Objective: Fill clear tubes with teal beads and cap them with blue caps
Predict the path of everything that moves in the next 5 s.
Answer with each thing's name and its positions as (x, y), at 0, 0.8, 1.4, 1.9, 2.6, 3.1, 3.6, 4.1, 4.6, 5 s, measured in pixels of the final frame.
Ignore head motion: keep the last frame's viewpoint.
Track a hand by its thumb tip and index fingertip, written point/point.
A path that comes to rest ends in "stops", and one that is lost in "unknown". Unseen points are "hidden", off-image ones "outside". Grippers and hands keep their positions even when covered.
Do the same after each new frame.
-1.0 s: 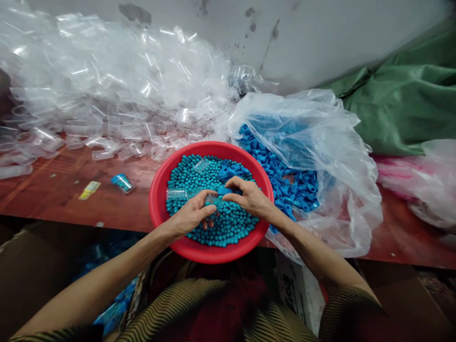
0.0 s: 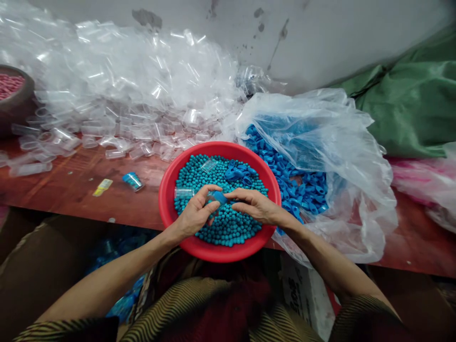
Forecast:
clear plastic tube: (214, 205) (216, 202) (205, 194) (112, 186) (99, 179) stops
blue cap: (217, 197) (217, 194) (207, 187) (104, 182) (88, 178) stops
clear plastic tube: hidden hidden hidden (216, 198) (221, 208) (221, 205) (219, 212) (215, 206) stops
blue cap: hidden hidden hidden hidden hidden hidden hidden hidden (233, 187) (225, 197)
left hand: (223, 202)/(221, 192) (226, 201)/(224, 188) (207, 192)/(205, 182) (175, 188)/(176, 181) (222, 218)/(222, 215) (234, 210)/(230, 202) (233, 213)/(227, 204) (225, 204)/(221, 197) stops
right hand: (232, 206)/(224, 202) (211, 219)/(218, 185) (213, 214)/(214, 181) (223, 198)/(221, 199) (240, 204)/(235, 203) (238, 201)/(236, 203) (243, 180)/(243, 177) (246, 184)/(242, 187) (230, 193)/(230, 186) (227, 201)/(217, 193)

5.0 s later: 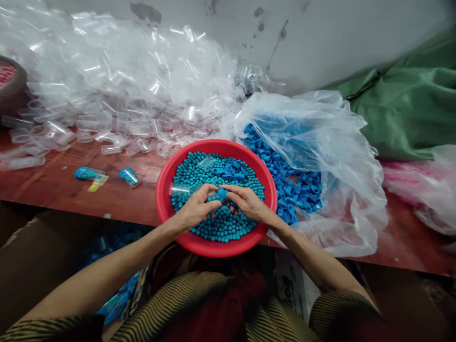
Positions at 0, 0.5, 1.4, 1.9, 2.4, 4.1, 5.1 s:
clear plastic tube: (214, 201) (215, 202) (214, 202) (215, 204) (212, 203) (124, 195) (113, 194)
blue cap: (222, 194) (219, 193) (220, 192) (220, 196) (216, 194) (129, 190) (124, 188)
clear plastic tube: hidden hidden hidden hidden hidden (213, 188) (211, 204)
left hand: (221, 203)/(219, 193) (222, 203)/(220, 189) (225, 200)/(222, 188) (227, 201)/(223, 193) (223, 198)/(220, 191) (129, 184)/(120, 167) (223, 204)/(218, 203)
right hand: (224, 197)/(214, 190) (224, 198)/(217, 193) (231, 200)/(223, 197) (232, 207)/(220, 202) (231, 197)/(229, 189) (223, 191)/(218, 183) (232, 189)/(231, 187)

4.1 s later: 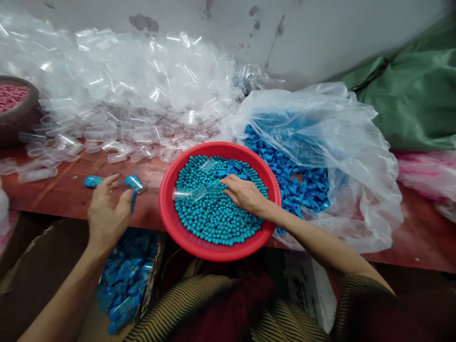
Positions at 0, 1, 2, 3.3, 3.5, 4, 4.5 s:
clear plastic tube: (128, 202) (115, 202) stops
clear plastic tube: (215, 191) (214, 207) stops
blue cap: hidden (234, 178) (219, 194) (220, 201) (218, 201) (219, 195) (214, 197)
left hand: (133, 191)/(124, 175) (226, 207)/(221, 205) (221, 201)/(219, 193) (222, 207)/(224, 196) (221, 205)/(221, 196) (222, 202)/(220, 189) (221, 203)/(220, 195)
right hand: (226, 193)/(220, 186) (235, 190)/(233, 189) (225, 200)/(218, 191) (226, 208)/(229, 217) (225, 207)/(223, 212) (222, 196)/(220, 184) (208, 223)/(212, 188)

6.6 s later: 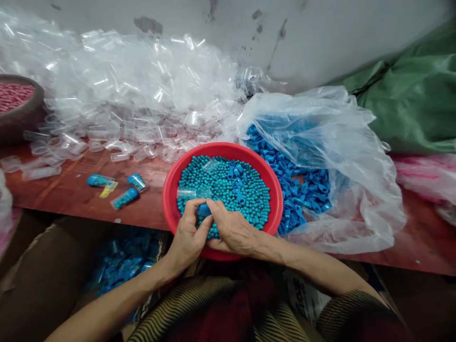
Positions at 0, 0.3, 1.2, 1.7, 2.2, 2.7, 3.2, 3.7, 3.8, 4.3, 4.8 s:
clear plastic tube: (203, 219) (130, 190) (123, 182) stops
blue cap: (204, 211) (132, 182) (118, 178) stops
clear plastic tube: hidden (203, 194) (215, 198) (212, 204) (214, 205) (215, 205) (214, 204) stops
blue cap: hidden hidden hidden hidden (237, 184) (233, 185) (234, 176) (220, 196) (220, 195) (218, 193) (216, 194)
left hand: (209, 215)/(207, 204) (145, 189)/(126, 172) (224, 194)/(220, 190) (222, 199)/(219, 196) (224, 199)/(220, 196) (223, 201)/(222, 196) (223, 203)/(221, 194) (223, 202)/(221, 193) (224, 202)/(221, 192) (222, 201)/(221, 186) (220, 204)/(220, 190)
right hand: (205, 237)/(200, 202) (222, 188)/(218, 179) (240, 182)/(239, 182) (237, 194)/(239, 190) (236, 182)/(234, 180) (237, 186)/(233, 180) (232, 187)/(230, 188) (225, 199)/(216, 195) (225, 198)/(221, 196) (226, 195)/(225, 201) (222, 199)/(221, 204)

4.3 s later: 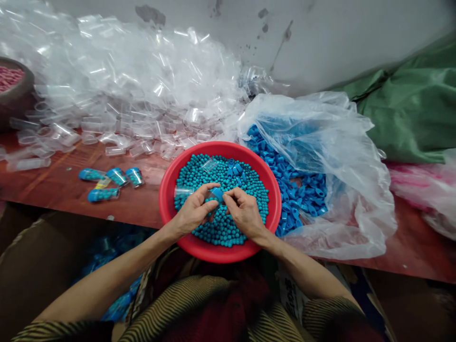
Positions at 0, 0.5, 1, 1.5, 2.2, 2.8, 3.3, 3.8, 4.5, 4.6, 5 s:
clear plastic tube: (212, 203) (211, 204) (213, 204) (213, 203) (197, 197) (140, 183) (137, 185) stops
blue cap: (217, 194) (216, 195) (218, 197) (216, 196) (199, 190) (167, 185) (145, 181) stops
clear plastic tube: (184, 192) (184, 192) (184, 192) (184, 192) (184, 192) (184, 192) (202, 185) (207, 197) (206, 193) stops
left hand: (222, 202)/(220, 187) (219, 205)/(219, 191) (221, 206)/(220, 195) (221, 203)/(222, 189) (198, 197)/(198, 185) (152, 179)/(151, 170) (187, 184)/(189, 170) (191, 187)/(190, 180) (207, 184)/(205, 179) (209, 185)/(207, 178) (217, 200)/(215, 181)
right hand: (225, 196)/(224, 203) (221, 200)/(220, 206) (227, 200)/(224, 187) (207, 225)/(215, 187) (214, 219)/(215, 187) (207, 208)/(204, 197) (201, 192)/(196, 187) (205, 183)/(198, 179) (213, 194)/(209, 188) stops

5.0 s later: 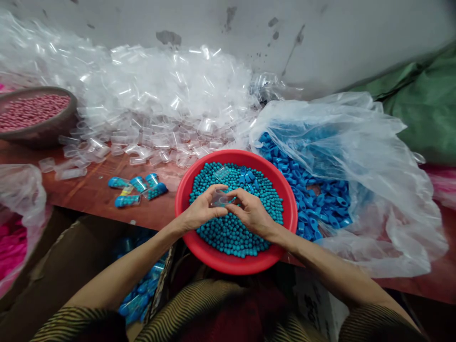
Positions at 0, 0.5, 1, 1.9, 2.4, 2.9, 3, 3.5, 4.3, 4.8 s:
clear plastic tube: (219, 199) (219, 202) (215, 192) (221, 213) (213, 205) (224, 191) (223, 191) (217, 196) (222, 205) (219, 207)
left hand: (229, 209)/(227, 190) (225, 208)/(221, 197) (215, 201)/(213, 191) (217, 219)/(222, 204) (207, 212)/(210, 203) (231, 198)/(233, 185) (233, 199)/(235, 187) (220, 208)/(215, 184) (222, 212)/(221, 204) (223, 208)/(223, 204)
right hand: (226, 205)/(224, 200) (226, 177)/(221, 169) (221, 180)/(217, 175) (215, 183)/(212, 179) (221, 182)/(225, 191) (227, 180)/(223, 181) (226, 186)/(223, 180) (228, 197)/(219, 187) (229, 206)/(226, 205) (249, 192)/(241, 192)

